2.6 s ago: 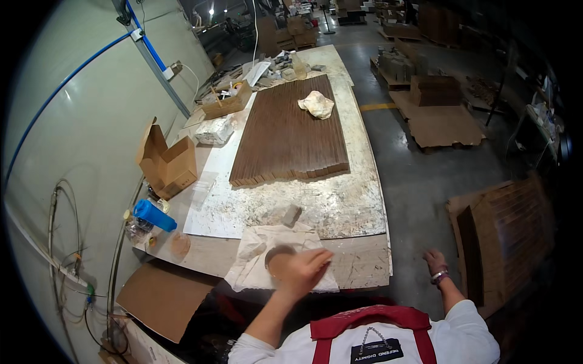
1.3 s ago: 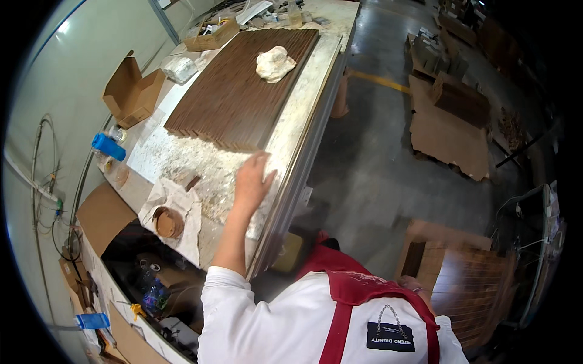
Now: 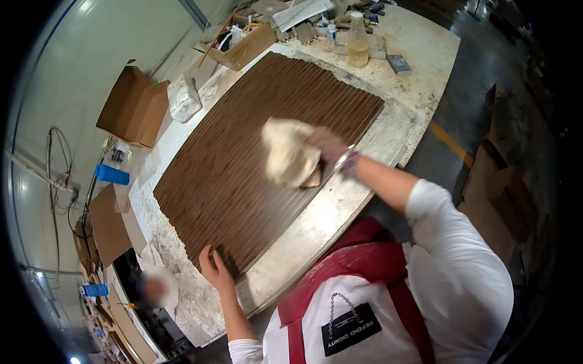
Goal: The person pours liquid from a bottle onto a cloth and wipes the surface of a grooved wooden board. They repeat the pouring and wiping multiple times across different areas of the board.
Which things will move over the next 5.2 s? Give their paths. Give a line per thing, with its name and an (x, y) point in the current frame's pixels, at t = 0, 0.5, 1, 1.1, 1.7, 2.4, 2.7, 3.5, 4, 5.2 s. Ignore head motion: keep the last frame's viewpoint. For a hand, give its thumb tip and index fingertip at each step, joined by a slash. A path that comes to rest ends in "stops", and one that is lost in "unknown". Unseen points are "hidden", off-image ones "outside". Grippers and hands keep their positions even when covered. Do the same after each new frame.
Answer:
stained white cloth: (291, 152) (353, 126) (388, 91) (386, 93) outside (402, 32) (400, 74) (394, 82) (392, 87) (329, 107)
clear bottle of yellowish liquid: (358, 42) (358, 42) (358, 42) (358, 42) (358, 42) (384, 47) (362, 55) (352, 63) (354, 62) (361, 43)
left hand: (215, 253)/(210, 245) (339, 135)/(335, 125) (370, 84)/(366, 81) (373, 82)/(372, 80) (347, 65)/(334, 53) (380, 60)/(373, 38) (351, 63)/(359, 41) (345, 61)/(358, 51) (349, 60)/(360, 52) (304, 203)/(271, 164)
right hand: (298, 139)/(292, 141) (377, 108)/(355, 107) (410, 80)/(395, 75) (407, 80)/(392, 74) (383, 13)/outside (404, 34)/(403, 20) (419, 62)/(404, 60) (413, 69)/(393, 66) (414, 71)/(391, 72) (345, 127)/(340, 113)

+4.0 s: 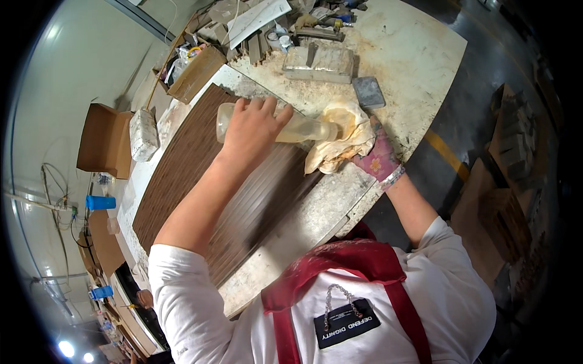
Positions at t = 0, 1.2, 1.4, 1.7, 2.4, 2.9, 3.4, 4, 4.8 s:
stained white cloth: (343, 136) (247, 182) (265, 171) (246, 208) (259, 203) (317, 158) (286, 203) (313, 141) (273, 133)
clear bottle of yellowish liquid: (275, 126) (304, 73) stops
left hand: (268, 124)/(287, 107) (234, 266)/(204, 231) (238, 276)/(212, 251) (239, 271)/(214, 248) (236, 272)/(212, 249) (237, 271)/(213, 248) (236, 271)/(212, 248) (237, 271)/(214, 248) (241, 270)/(215, 249)
right hand: (377, 115)/(347, 113) (263, 209)/(259, 192) (268, 182)/(265, 178) (254, 198)/(256, 191) (267, 203)/(268, 201) (312, 178)/(310, 172) (295, 211)/(292, 207) (295, 160)/(298, 156) (266, 153)/(270, 142)

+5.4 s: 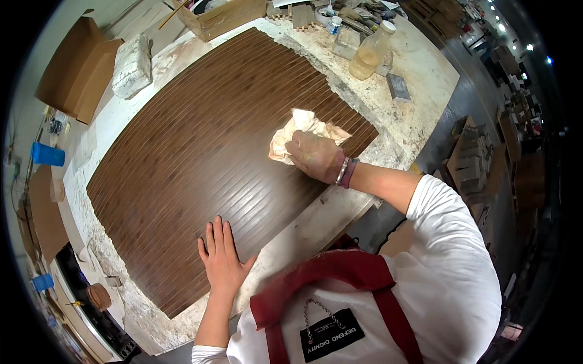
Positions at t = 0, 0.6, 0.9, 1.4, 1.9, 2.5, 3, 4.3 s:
stained white cloth: (301, 133) (289, 103) (308, 104) (303, 122) (296, 52) (289, 57) (306, 61) (275, 46)
left hand: (253, 255)/(224, 222) (198, 155)/(182, 135) (194, 157)/(179, 138) (170, 109)/(155, 95) (175, 93)/(161, 88) stops
right hand: (302, 133)/(301, 130) (278, 112)/(278, 111) (295, 113)/(293, 112) (294, 126)/(292, 122) (297, 61)/(296, 59) (295, 59)/(295, 59) (294, 59)/(299, 59) (260, 54)/(263, 53)

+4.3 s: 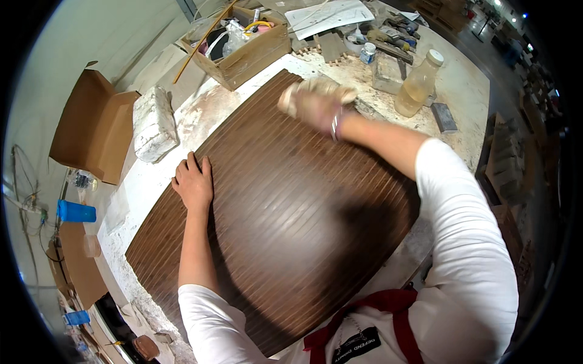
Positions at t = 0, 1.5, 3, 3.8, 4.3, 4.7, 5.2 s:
stained white cloth: (312, 94) (258, 84) (281, 63) (321, 85) (326, 140) (349, 157) (327, 229)
left hand: (205, 159)/(190, 153) (198, 150)/(191, 158) (203, 155)/(195, 156) (200, 154)/(191, 153) (220, 178)/(202, 159) (309, 323)/(280, 297) (304, 319)/(277, 296)
right hand: (297, 105)/(300, 103) (249, 103)/(241, 99) (265, 88)/(262, 87) (311, 91)/(311, 93) (311, 148)/(312, 147) (335, 172)/(329, 172) (328, 229)/(320, 219)

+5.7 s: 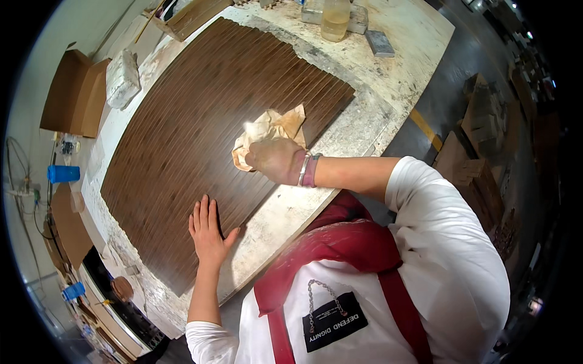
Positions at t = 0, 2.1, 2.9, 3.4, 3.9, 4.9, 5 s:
stained white cloth: (267, 135) (262, 117) (310, 78) (223, 205) (192, 249) (164, 279) (160, 272)
left hand: (237, 227)/(210, 200) (228, 160)/(210, 145) (174, 269)/(151, 275) (199, 274)/(174, 277) (196, 277)/(177, 274) stops
right hand: (261, 138)/(259, 136) (273, 137)/(273, 140) (317, 78)/(310, 82) (246, 226)/(241, 228) (213, 266)/(207, 271) (175, 292)/(170, 292) (172, 277)/(165, 274)

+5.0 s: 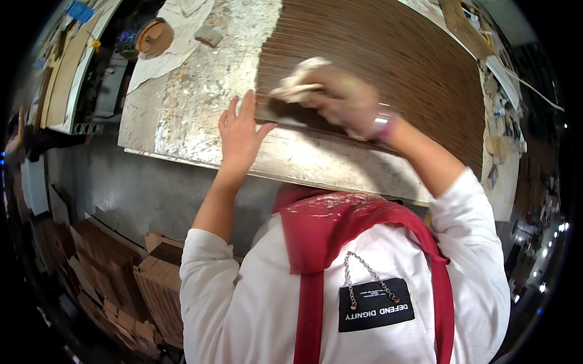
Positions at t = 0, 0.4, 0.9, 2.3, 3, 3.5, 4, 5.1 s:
stained white cloth: (301, 81) (344, 119) (295, 103) (239, 114) (223, 108) (307, 100) (354, 108) (278, 42)
left hand: (264, 125)/(250, 97) (262, 126)/(246, 96) (284, 136)/(290, 114) (236, 127)/(232, 114) (229, 121)/(223, 111) (301, 123)/(302, 104) (348, 119)/(346, 102) (293, 56)/(289, 40)
right hand: (306, 103)/(299, 90) (328, 148)/(325, 143) (348, 155)/(340, 122) (426, 169)/(426, 137) (426, 167)/(425, 135) stops

